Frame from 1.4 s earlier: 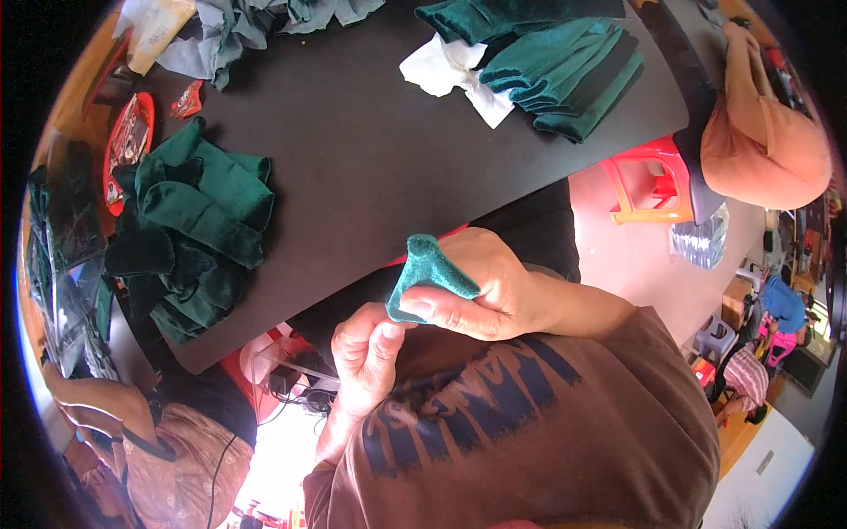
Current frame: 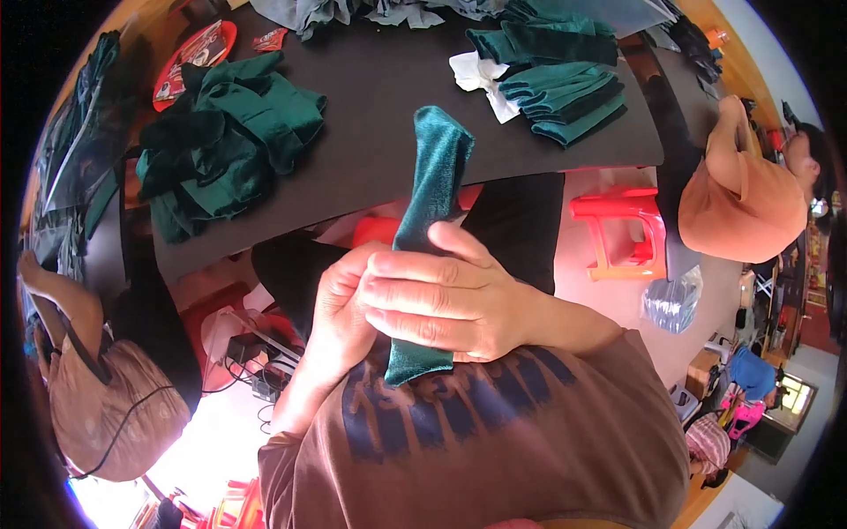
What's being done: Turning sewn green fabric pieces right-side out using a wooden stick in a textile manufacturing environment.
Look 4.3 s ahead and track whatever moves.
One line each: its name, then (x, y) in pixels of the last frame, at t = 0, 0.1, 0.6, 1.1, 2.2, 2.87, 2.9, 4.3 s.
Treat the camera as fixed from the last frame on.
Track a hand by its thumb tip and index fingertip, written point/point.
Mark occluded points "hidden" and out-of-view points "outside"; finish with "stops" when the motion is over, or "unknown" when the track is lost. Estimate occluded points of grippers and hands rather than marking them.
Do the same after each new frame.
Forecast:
green velvet fabric piece: (430, 218) (427, 214) (469, 206) (501, 166) (451, 125) (428, 151) (427, 152) (436, 159)
left hand: (384, 268)/(405, 269) (383, 272)/(401, 280) (420, 256)/(432, 269) (430, 232)/(430, 238) (403, 212)/(404, 223) (382, 207)/(397, 219) (384, 208)/(398, 220) (400, 225)/(408, 235)
right hand: (427, 340)/(392, 314) (433, 352)/(399, 325) (547, 197)/(498, 133) (484, 150)/(478, 128) (466, 108)/(445, 100) (423, 161)/(459, 169) (425, 163)/(462, 170) (435, 159)/(450, 169)

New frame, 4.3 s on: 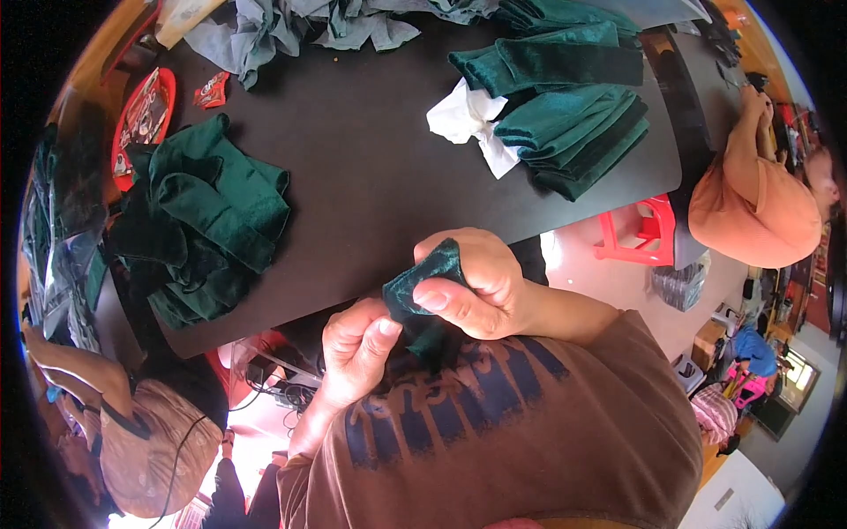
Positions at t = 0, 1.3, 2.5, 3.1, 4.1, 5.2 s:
wooden stick: hidden hidden (407, 298) (387, 252) (383, 216) (376, 204)
green velvet fabric piece: (418, 291) (428, 267) (453, 247) (535, 146) (566, 105) (566, 105)
left hand: (391, 324)/(401, 322) (390, 315)/(398, 317) (398, 319)/(404, 323) (369, 302)/(385, 309) (359, 285)/(365, 285) (360, 272)/(359, 273)
right hand: (416, 300)/(435, 297) (429, 279)/(457, 282) (495, 222)/(440, 209) (605, 97)/(594, 112) (663, 134)/(729, 37) (601, 143)/(602, 118)

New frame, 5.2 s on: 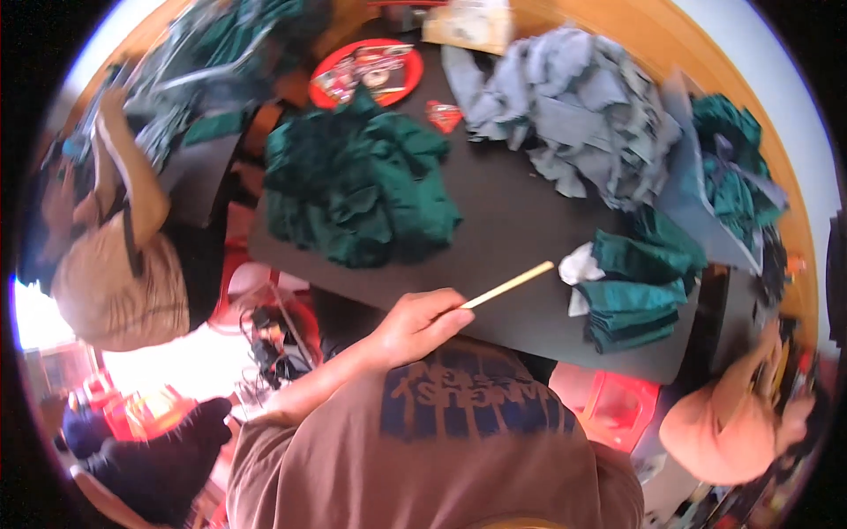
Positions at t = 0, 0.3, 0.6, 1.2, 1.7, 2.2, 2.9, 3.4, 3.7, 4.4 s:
wooden stick: (506, 286) (496, 284) (475, 282) (472, 273) (489, 290) (436, 289) (336, 252) (374, 227) (424, 243) (461, 267)
green velvet fabric piece: hidden hidden hidden hidden hidden (328, 172) (328, 172) (399, 281) (457, 298) (512, 305)
left hand: (468, 317)/(461, 316) (462, 317)/(457, 317) (445, 311)/(448, 315) (446, 306)/(447, 310) (455, 320)/(457, 317) (410, 330)/(419, 328) (341, 298)/(357, 302) (374, 275)/(396, 276) (440, 293)/(451, 293) (451, 333)/(454, 332)
right hand: (639, 329)/(648, 315) (626, 367)/(635, 355) (612, 385)/(620, 374) (585, 390)/(590, 378) (565, 412)/(565, 401) (535, 383)/(532, 377) (364, 206)/(374, 199) (469, 305)/(459, 302) (514, 338)/(496, 341) (518, 325)/(518, 327)

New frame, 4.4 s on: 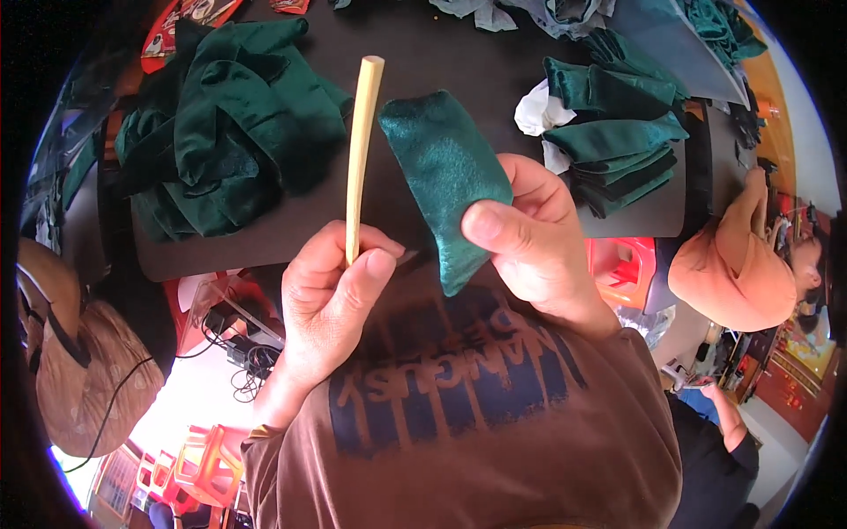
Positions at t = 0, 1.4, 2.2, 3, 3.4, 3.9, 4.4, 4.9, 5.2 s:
wooden stick: (359, 159) (361, 131) (347, 137) (397, 130) (350, 127) (359, 138) (365, 138) (409, 141) (426, 139)
green velvet fabric piece: (443, 179) (410, 220) (449, 201) (451, 213) (449, 219) (438, 231) (428, 204) (443, 221) (447, 220)
left hand: (381, 258)/(388, 254) (403, 242)/(399, 237) (395, 237)/(389, 237) (398, 239)/(415, 214) (405, 240)/(397, 232) (415, 226)/(403, 212) (426, 239)/(411, 214) (433, 246)/(429, 229) (438, 248)/(434, 228)
right hand: (475, 211)/(476, 215) (437, 214)/(410, 250) (433, 240)/(472, 239) (443, 257)/(469, 247) (459, 221)/(452, 222) (425, 271)/(439, 262) (434, 267)/(450, 230) (449, 259)/(452, 252) (453, 249)/(459, 244)

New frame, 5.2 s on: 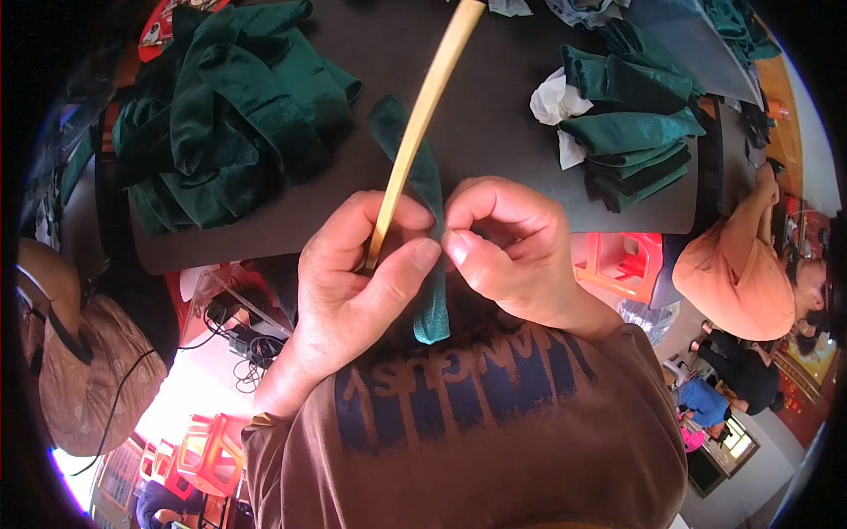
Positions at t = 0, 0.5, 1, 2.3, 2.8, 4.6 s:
wooden stick: (414, 132) (386, 134) (410, 125) (352, 141) (372, 139) (424, 220)
green velvet fabric piece: (431, 218) (431, 222) (475, 241) (417, 207) (410, 202) (471, 171)
left hand: (427, 245)/(423, 224) (419, 252)/(414, 222) (415, 227)/(419, 205) (410, 256)/(398, 243) (409, 244)/(401, 240) (392, 266)/(394, 269)
right hand: (442, 246)/(449, 241) (444, 252)/(450, 247) (509, 234)/(499, 228) (440, 224)/(438, 203) (434, 253)/(451, 241) (474, 207)/(491, 203)

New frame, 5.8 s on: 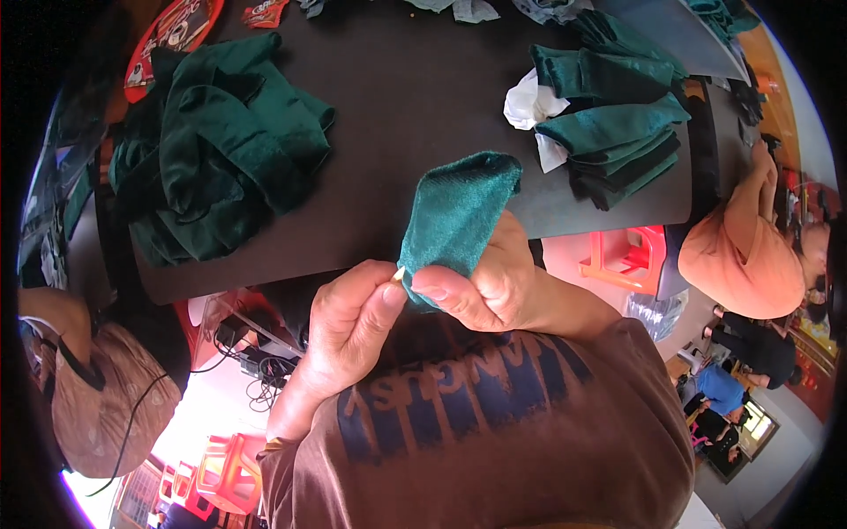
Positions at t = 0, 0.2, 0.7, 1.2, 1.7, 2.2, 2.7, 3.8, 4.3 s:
wooden stick: (398, 275) (397, 275) (396, 284) (408, 290) (418, 288) (410, 278) (405, 279) (408, 288) (409, 288)
green velvet fabric piece: (450, 227) (453, 226) (460, 241) (476, 251) (490, 249) (482, 236) (484, 236) (485, 251) (486, 254)
left hand: (397, 292)/(405, 286) (391, 294)/(399, 289) (400, 300)/(403, 288) (410, 303)/(410, 293) (421, 305)/(421, 289) (415, 294)/(417, 278) (411, 293)/(413, 276) (414, 299)/(409, 286) (415, 303)/(414, 287)
right hand: (412, 295)/(425, 272) (421, 289)/(430, 268) (433, 301)/(429, 271) (465, 269)/(440, 261) (514, 284)/(428, 225) (455, 266)/(433, 244) (519, 240)/(471, 190) (486, 263)/(436, 227) (494, 262)/(445, 215)

